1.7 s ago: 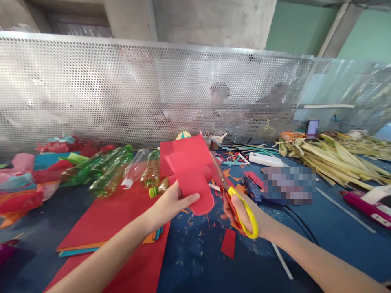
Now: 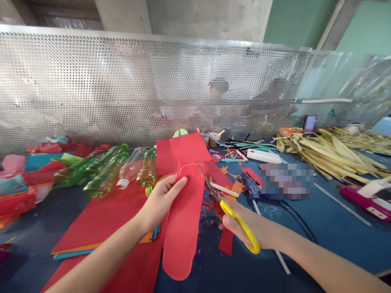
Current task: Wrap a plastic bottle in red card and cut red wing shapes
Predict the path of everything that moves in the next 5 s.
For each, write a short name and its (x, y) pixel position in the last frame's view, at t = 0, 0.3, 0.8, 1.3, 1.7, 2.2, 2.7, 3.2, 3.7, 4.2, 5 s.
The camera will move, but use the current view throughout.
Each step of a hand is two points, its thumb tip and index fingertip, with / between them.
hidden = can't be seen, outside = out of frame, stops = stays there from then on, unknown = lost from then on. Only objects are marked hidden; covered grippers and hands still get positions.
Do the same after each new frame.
red card wing shape: (185, 218) (182, 217) (183, 216) (181, 221) (184, 223) (191, 223) (188, 222) (190, 223) (197, 225) (208, 228) (208, 223)
left hand: (190, 180)/(193, 185) (193, 181)/(193, 186) (193, 183)/(191, 189) (194, 182)/(192, 188) (195, 182)/(194, 187) (195, 183)/(191, 190) (195, 185)/(195, 190) (197, 186)/(195, 191) (197, 186)/(197, 189) (201, 189)/(199, 187) (201, 189)/(199, 185)

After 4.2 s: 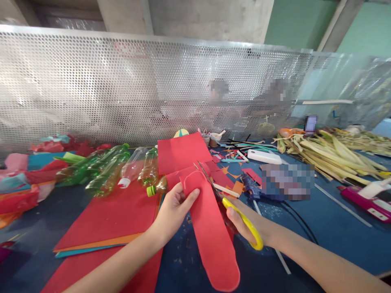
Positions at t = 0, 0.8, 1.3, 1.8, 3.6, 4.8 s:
red card wing shape: (210, 227) (209, 222) (208, 215) (201, 215) (172, 218) (165, 222)
left hand: (202, 189)/(200, 187) (202, 188)/(201, 185) (202, 189)/(201, 184) (199, 187)/(198, 186) (189, 179)/(191, 188) (191, 184)/(193, 194)

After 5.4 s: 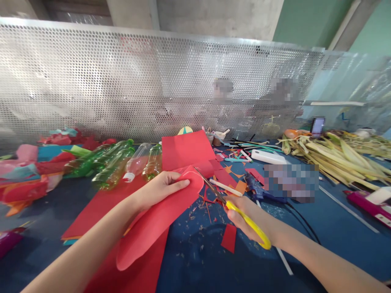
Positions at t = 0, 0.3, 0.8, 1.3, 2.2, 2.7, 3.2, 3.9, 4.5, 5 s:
red card wing shape: (161, 216) (159, 215) (155, 215) (189, 183) (169, 177) (179, 181) (176, 182) (171, 182) (169, 178) (168, 182)
left hand: (193, 183)/(191, 196) (191, 185)/(190, 194) (188, 187)/(186, 196) (208, 203)/(200, 218) (189, 176)/(190, 182) (198, 182)/(199, 189) (199, 183)/(198, 188) (195, 182)/(191, 170) (197, 180)/(197, 180) (197, 184)/(198, 185)
right hand: (222, 209)/(229, 218) (221, 213)/(234, 220) (219, 220)/(237, 221) (223, 199)/(234, 213) (231, 218)/(229, 223) (228, 220)/(217, 221) (227, 216)/(219, 221) (229, 214)/(219, 222) (226, 214)/(217, 218) (226, 216)/(215, 217)

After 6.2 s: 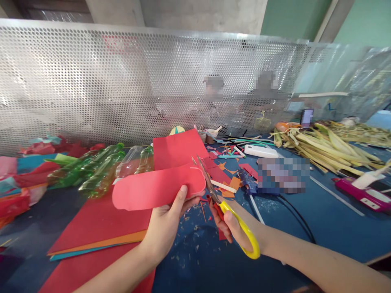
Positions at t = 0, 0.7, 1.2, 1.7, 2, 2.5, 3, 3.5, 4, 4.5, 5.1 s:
red card wing shape: (159, 187) (162, 189) (161, 183) (158, 174) (157, 174) (161, 172) (155, 164) (163, 165) (162, 164) (153, 158) (160, 163)
left hand: (187, 186)/(190, 189) (189, 187)/(192, 187) (184, 185)/(186, 188) (181, 182)/(176, 179) (180, 180)/(176, 180) (174, 175)/(175, 170) (174, 170)/(177, 167) (176, 171)/(179, 167) (177, 172)/(181, 169) stops
right hand: (222, 213)/(217, 221) (220, 212)/(217, 224) (222, 211)/(220, 221) (218, 208)/(225, 218) (218, 207)/(224, 218) (214, 210)/(222, 217) (211, 211)/(219, 217) (216, 216)/(222, 218) (218, 218)/(222, 218) (218, 218)/(223, 218) (215, 212)/(225, 217)

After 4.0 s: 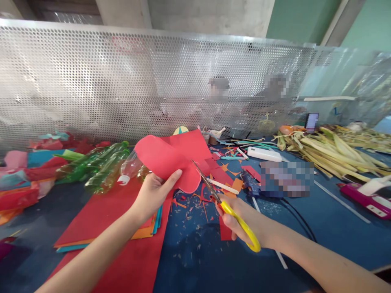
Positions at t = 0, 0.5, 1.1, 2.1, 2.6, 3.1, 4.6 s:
red card wing shape: (167, 163) (159, 156) (165, 161) (188, 185) (193, 241) (195, 204) (205, 200)
yellow-handled scissors: (224, 205) (223, 204) (223, 204) (239, 180) (231, 186) (227, 196) (226, 196)
left hand: (182, 171)/(185, 168) (186, 172)/(187, 169) (184, 172)/(187, 169) (149, 154)/(185, 165) (207, 208)/(210, 197) (193, 177)/(190, 177) (196, 181)/(196, 178)
right hand: (222, 218)/(225, 218) (222, 217)/(226, 218) (219, 211)/(228, 218) (223, 195)/(231, 190) (216, 195)/(223, 198) (223, 202)/(221, 217) (219, 198)/(208, 200)

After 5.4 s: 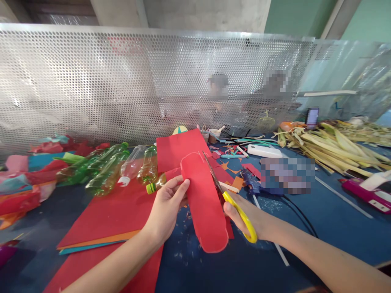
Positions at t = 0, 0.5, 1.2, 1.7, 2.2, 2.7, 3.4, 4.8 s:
red card wing shape: (204, 201) (205, 201) (204, 202) (197, 201) (197, 200) (200, 206) (213, 194) (215, 198)
yellow-handled scissors: (225, 195) (226, 195) (227, 194) (218, 180) (218, 185) (221, 182) stops
left hand: (194, 180)/(196, 178) (195, 181)/(195, 179) (194, 181)/(195, 182) (189, 178)/(188, 181) (193, 182)/(192, 182) (195, 185)/(196, 183) (202, 193)/(211, 192) (214, 203)/(215, 196)
right hand: (219, 202)/(207, 199) (218, 199)/(209, 202) (219, 200)/(217, 209) (217, 192)/(220, 191) (224, 193)/(226, 191) (217, 212)/(205, 203) (215, 192)/(223, 190) (222, 185)/(222, 187)

